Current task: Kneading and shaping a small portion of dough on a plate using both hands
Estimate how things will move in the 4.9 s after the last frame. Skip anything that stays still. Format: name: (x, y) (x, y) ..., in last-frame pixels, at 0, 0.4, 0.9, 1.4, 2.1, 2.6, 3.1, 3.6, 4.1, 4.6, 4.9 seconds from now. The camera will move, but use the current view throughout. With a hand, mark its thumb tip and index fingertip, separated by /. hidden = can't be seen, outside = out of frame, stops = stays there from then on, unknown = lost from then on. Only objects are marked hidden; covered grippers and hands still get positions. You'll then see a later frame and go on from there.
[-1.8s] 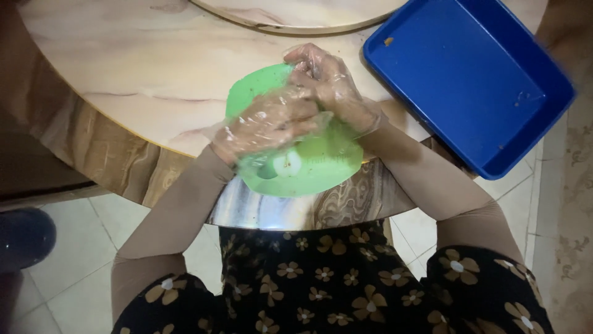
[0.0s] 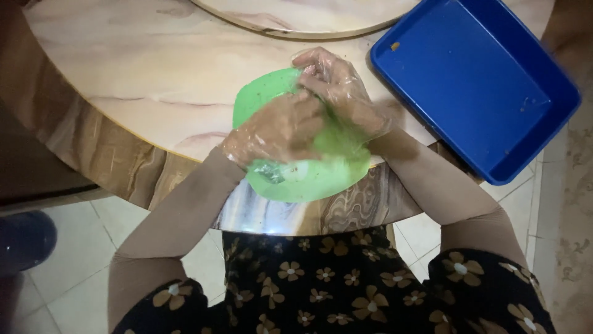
yellow-brown dough lump: hidden (313, 131) hidden hidden hidden (319, 126) (319, 128) (320, 129) (317, 126) (285, 131) (284, 130)
left hand: (329, 156)/(313, 132) (331, 130)/(312, 134) (339, 143)/(321, 124) (319, 161)/(327, 123) (323, 114)/(318, 123) (347, 137)/(313, 139) (330, 136)/(333, 129) (335, 129)/(317, 127) (334, 132)/(320, 121) (258, 68)/(271, 60) (297, 108)/(286, 78)
right hand: (296, 79)/(291, 66) (297, 73)/(290, 64) (299, 80)/(292, 67) (300, 76)/(295, 67) (303, 70)/(296, 62) (299, 75)/(294, 63) (305, 69)/(300, 60) (303, 72)/(299, 61) (314, 75)/(303, 63) (276, 157)/(266, 111) (275, 138)/(257, 120)

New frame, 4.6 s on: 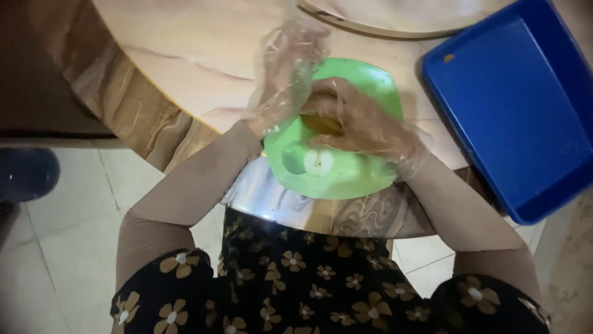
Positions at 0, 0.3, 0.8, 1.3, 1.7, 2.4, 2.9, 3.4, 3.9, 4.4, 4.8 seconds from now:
yellow-brown dough lump: (322, 122) (318, 120) (323, 116) (309, 140) (312, 135) (307, 141) (313, 134) (300, 119) (310, 108) (346, 82) hidden
left hand: (312, 48)/(325, 43) (332, 98)/(327, 65) (309, 38)/(323, 36) (283, 43)/(316, 35) (317, 37)/(332, 36) (324, 32)/(334, 31) (328, 40)/(335, 58) (330, 47)/(331, 42) (322, 34)/(330, 52) (299, 51)/(304, 59) unknown
right hand: (306, 145)/(307, 96) (306, 125)/(293, 103) (307, 135)/(314, 108) (292, 160)/(282, 137) (286, 141)/(281, 135) (289, 154)/(283, 136) (285, 136)/(297, 132) (278, 158)/(285, 132) (303, 118)/(306, 92) (326, 92)/(334, 70) (349, 73)/(349, 64)

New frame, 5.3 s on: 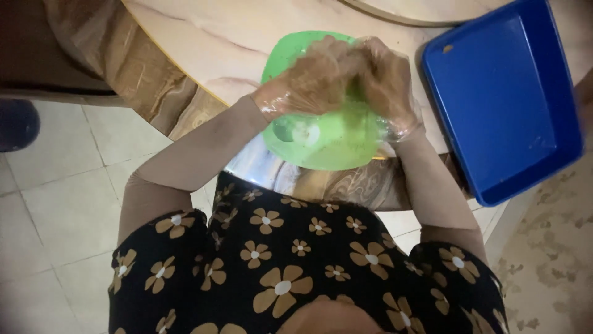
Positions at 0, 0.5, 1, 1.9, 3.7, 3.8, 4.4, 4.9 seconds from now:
yellow-brown dough lump: hidden hidden (344, 95) hidden (341, 92) (355, 91) (356, 91) (340, 106)
left hand: (364, 87)/(359, 75) (351, 84)/(337, 93) (349, 117)/(342, 99) (352, 110)/(337, 110) (292, 75)/(345, 53) (320, 93)/(367, 36) (339, 130)/(372, 78) (335, 120)/(358, 83)
right hand: (353, 52)/(351, 55) (353, 56)/(347, 54) (359, 66)/(358, 58) (356, 74)/(353, 56) (441, 128)/(372, 55) (400, 116)/(369, 54) (386, 65)/(391, 41) (341, 114)/(329, 56)

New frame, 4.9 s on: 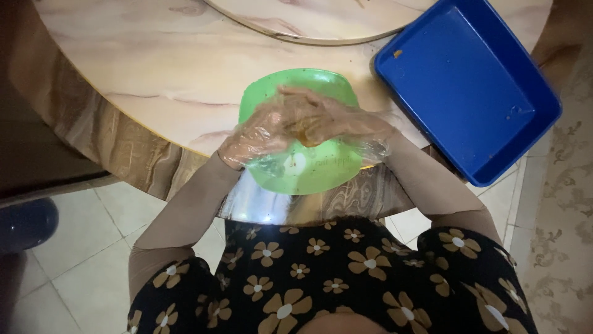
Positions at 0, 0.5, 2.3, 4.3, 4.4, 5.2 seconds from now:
yellow-brown dough lump: (305, 131) (306, 115) (314, 133) (296, 126) (294, 132) (298, 126)
left hand: (301, 146)/(314, 107) (314, 156)/(284, 70) (317, 111)/(233, 60) (267, 142)/(238, 113) (258, 142)/(238, 115) (315, 132)/(309, 101)
right hand: (309, 137)/(283, 90) (286, 152)/(280, 92) (284, 179)/(272, 161) (301, 112)/(294, 91) (294, 117)/(288, 95) (277, 129)/(276, 113)

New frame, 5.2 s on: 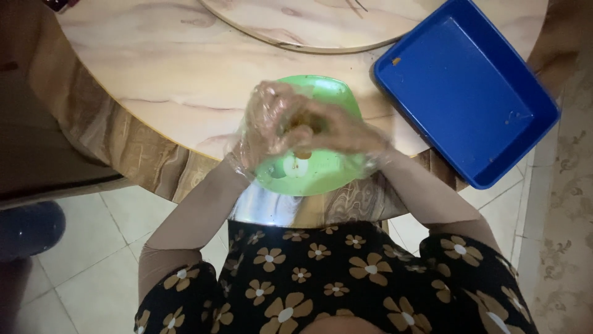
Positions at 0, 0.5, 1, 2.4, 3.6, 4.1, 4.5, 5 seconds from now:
yellow-brown dough lump: (301, 125) (317, 139) (315, 145) (295, 134) (301, 134) (293, 141) stops
left hand: (317, 132)/(312, 103) (325, 167)/(319, 141) (325, 142)/(319, 136) (289, 88)/(297, 73) (292, 90)/(299, 75) (282, 89)/(286, 76) (265, 94)/(266, 73) (234, 120)/(257, 77)
right hand: (281, 129)/(280, 115) (314, 91)/(311, 94) (314, 99)/(310, 95) (284, 146)/(276, 130) (310, 157)/(290, 126) (290, 158)/(267, 138) (278, 150)/(278, 139) (292, 164)/(280, 137)

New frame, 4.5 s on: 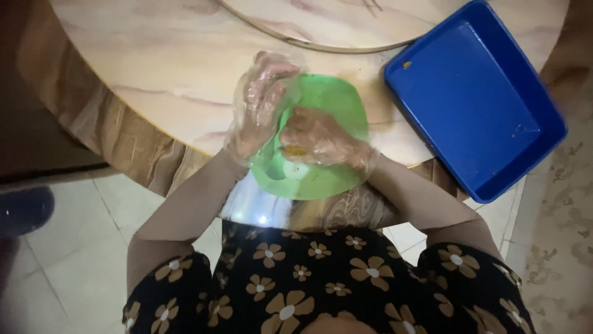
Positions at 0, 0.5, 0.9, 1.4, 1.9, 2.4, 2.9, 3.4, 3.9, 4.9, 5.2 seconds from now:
yellow-brown dough lump: (295, 148) (300, 146) (306, 147) (312, 134) (317, 138) (322, 142) (326, 145) hidden hidden (294, 134) (301, 140)
left hand: (272, 96)/(277, 78) (237, 122)/(264, 77) (319, 143)/(329, 123) (325, 150)/(333, 110) (332, 182)/(336, 149) (341, 163)/(347, 128) (339, 154)/(349, 121) (333, 163)/(352, 143) (345, 151)/(354, 122) (294, 89)/(303, 83) (264, 80)/(295, 74)
right hand: (280, 150)/(280, 139) (295, 170)/(283, 139) (352, 157)/(341, 150) (296, 149)/(288, 131) (329, 115)/(325, 99) (331, 110)/(322, 104) (328, 114)/(315, 110) (331, 117)/(313, 110) (325, 109)/(319, 104) (288, 147)/(265, 128) (295, 142)/(293, 127)

